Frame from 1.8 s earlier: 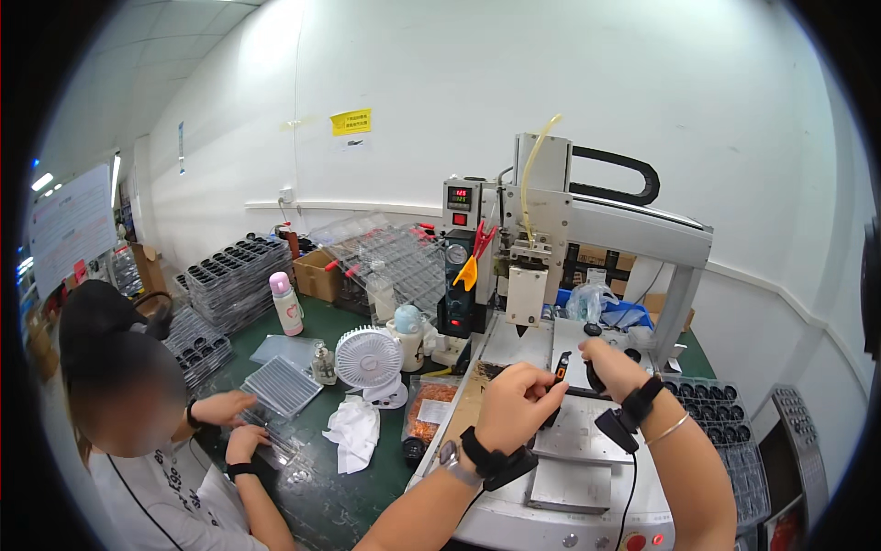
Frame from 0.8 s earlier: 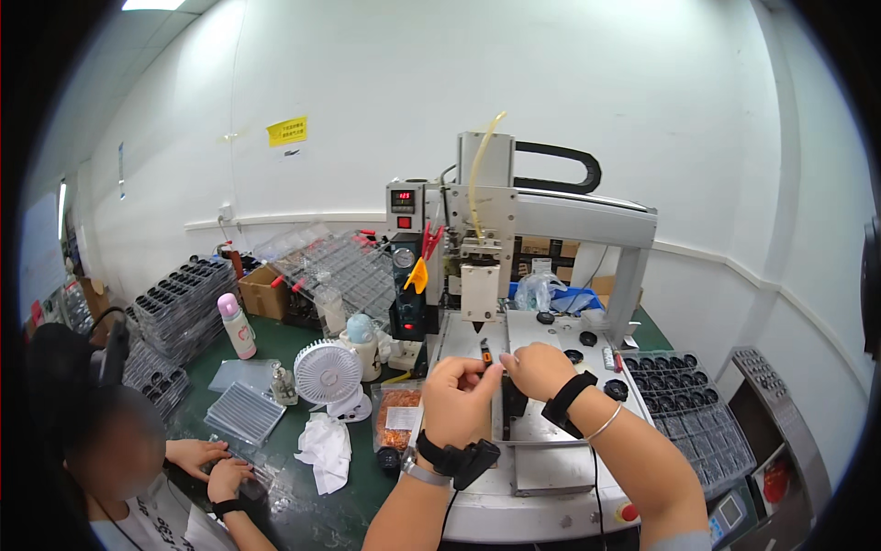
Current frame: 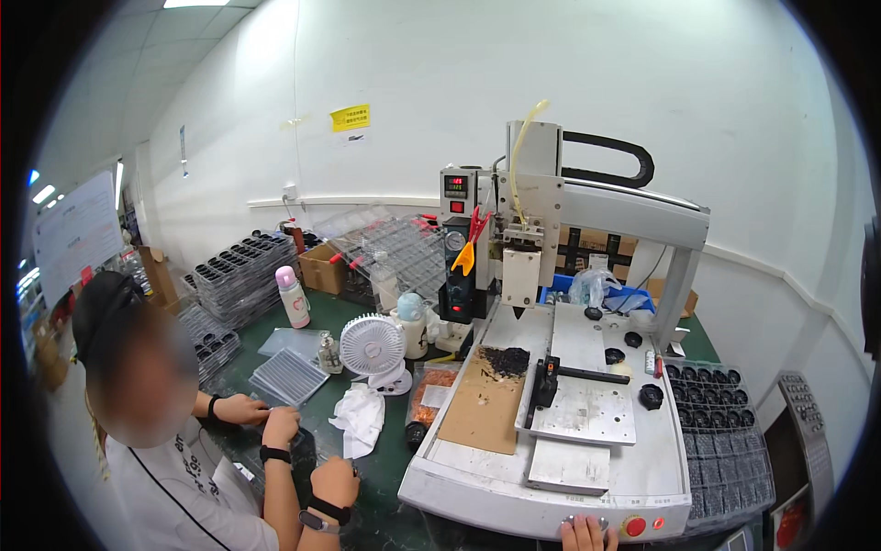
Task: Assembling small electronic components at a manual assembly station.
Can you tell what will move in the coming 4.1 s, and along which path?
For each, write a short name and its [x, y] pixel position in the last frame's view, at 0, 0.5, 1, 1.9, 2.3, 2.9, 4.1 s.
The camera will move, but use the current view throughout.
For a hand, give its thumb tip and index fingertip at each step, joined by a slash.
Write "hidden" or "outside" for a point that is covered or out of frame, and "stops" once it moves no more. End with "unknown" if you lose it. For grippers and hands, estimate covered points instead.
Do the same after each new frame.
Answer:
brown cardboard sheet with black residue: [487, 401] [487, 401] [487, 401] [487, 396] [480, 392] [496, 380] [501, 381]
left hand: [364, 476]/[350, 467] [551, 419]/[536, 383] [515, 383]/[499, 358] [518, 416]/[503, 371] [517, 401]/[502, 354] [525, 388]/[504, 347] [527, 384]/[508, 349]

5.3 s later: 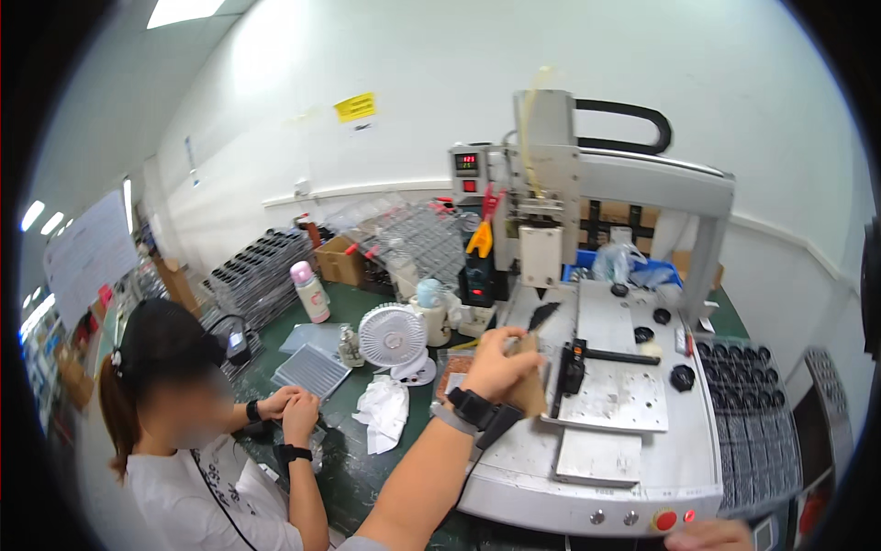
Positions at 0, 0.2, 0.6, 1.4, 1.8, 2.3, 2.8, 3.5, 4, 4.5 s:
brown cardboard sheet with black residue: [524, 369] [510, 357] [513, 364] [535, 364] [518, 365] [518, 366] [524, 366] stops
left hand: [536, 358]/[523, 336] [518, 348]/[502, 326] [524, 359]/[503, 329] [553, 362]/[533, 333] [539, 351]/[518, 329] [541, 358]/[520, 331] [545, 360]/[524, 333] stops

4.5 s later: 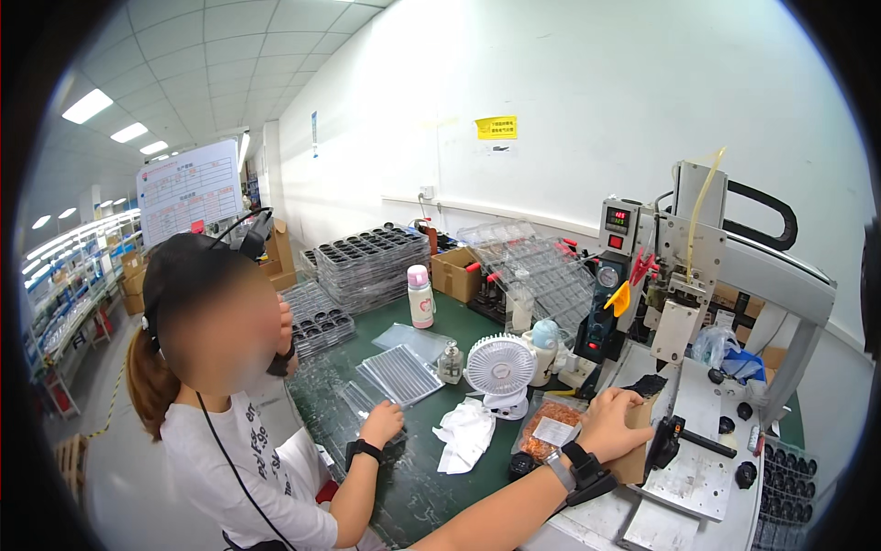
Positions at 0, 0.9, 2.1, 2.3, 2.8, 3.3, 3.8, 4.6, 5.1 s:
brown cardboard sheet with black residue: [635, 433] [605, 446] stops
round black housing with orange flex cable: [674, 428] [674, 428] [674, 428] [674, 428] [674, 428] [674, 428] [675, 425] [673, 414] [652, 407]
round black housing with orange flex cable: hidden hidden [744, 406] [711, 436] [710, 437] [711, 439] [680, 463] hidden hidden
left hand: [646, 432]/[636, 401] [623, 454]/[622, 403] [627, 507]/[634, 476] [628, 501]/[629, 469] [623, 488]/[625, 461] [642, 451]/[635, 436] [665, 434]/[653, 434] [670, 439]/[660, 426] [664, 430]/[653, 420]
right hand: outside outside [736, 409]/[739, 400] [716, 425]/[712, 419] [711, 426]/[707, 420] [701, 438]/[709, 429] [675, 457]/[668, 444] [674, 424]/[675, 421] [658, 427]/[670, 407]

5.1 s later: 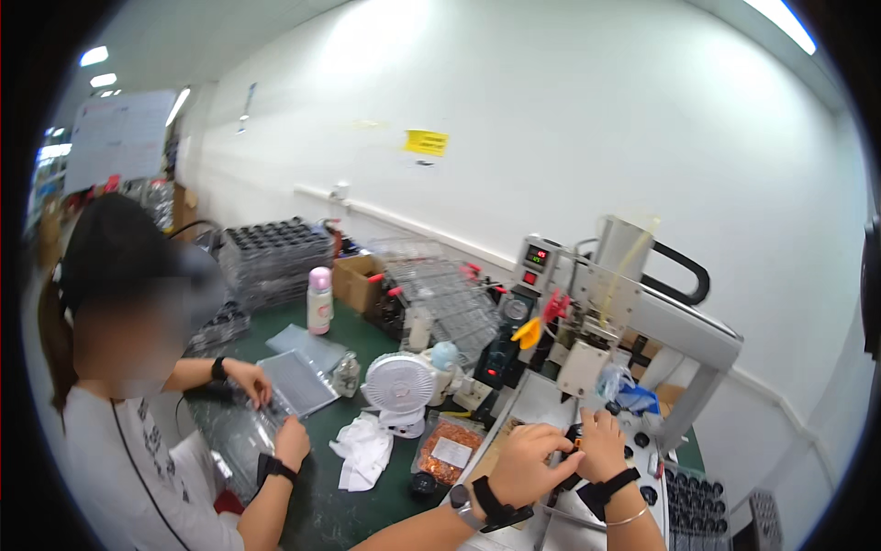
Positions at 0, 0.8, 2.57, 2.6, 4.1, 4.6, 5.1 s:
brown cardboard sheet with black residue: [504, 452] [504, 452] [519, 471] [518, 470] [538, 461] [530, 457] [524, 465]
left hand: [579, 457]/[567, 448] [348, 517]/[341, 514] [528, 489]/[531, 443] [529, 489]/[531, 442] [546, 457]/[531, 424] [536, 448]/[521, 412] [532, 484]/[521, 449]
right hand: [565, 452]/[576, 434] outside outside outside outside outside [640, 495]/[645, 493]

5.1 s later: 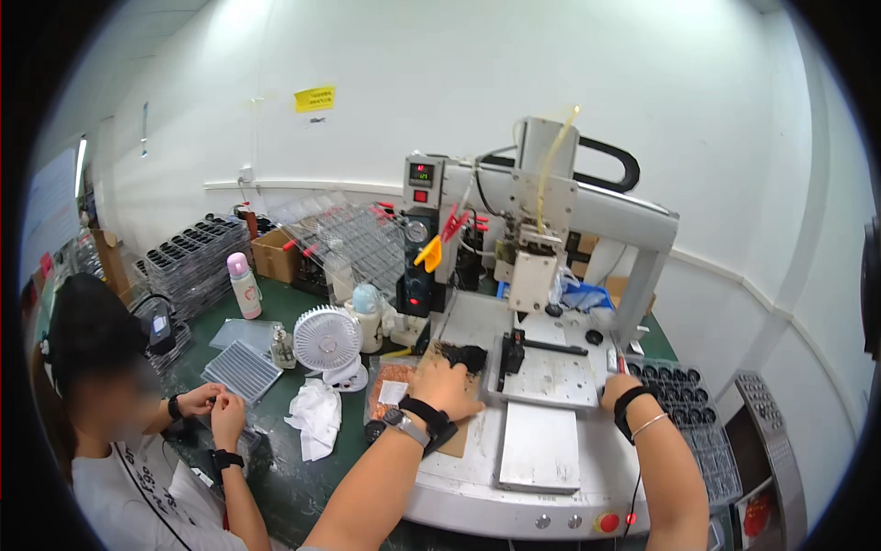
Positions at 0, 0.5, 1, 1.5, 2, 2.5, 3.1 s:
round black housing with orange flex cable: [518, 339] [518, 339] [518, 339] [518, 339] [518, 339] [545, 337] [510, 334]
round black housing: [606, 394] [580, 352] [565, 364] [569, 366] [549, 381] [527, 398] hidden
left hand: [477, 409]/[457, 376] [481, 406]/[456, 378] [478, 408]/[453, 378] [479, 408]/[455, 378] [494, 387]/[481, 369] [515, 361]/[507, 360] [515, 385]/[504, 377]
right hand: [603, 395]/[608, 392] [587, 337]/[582, 341] [571, 354]/[567, 352] [570, 356]/[566, 354] [554, 376]/[552, 359] [532, 391]/[521, 381] [505, 373]/[511, 366]

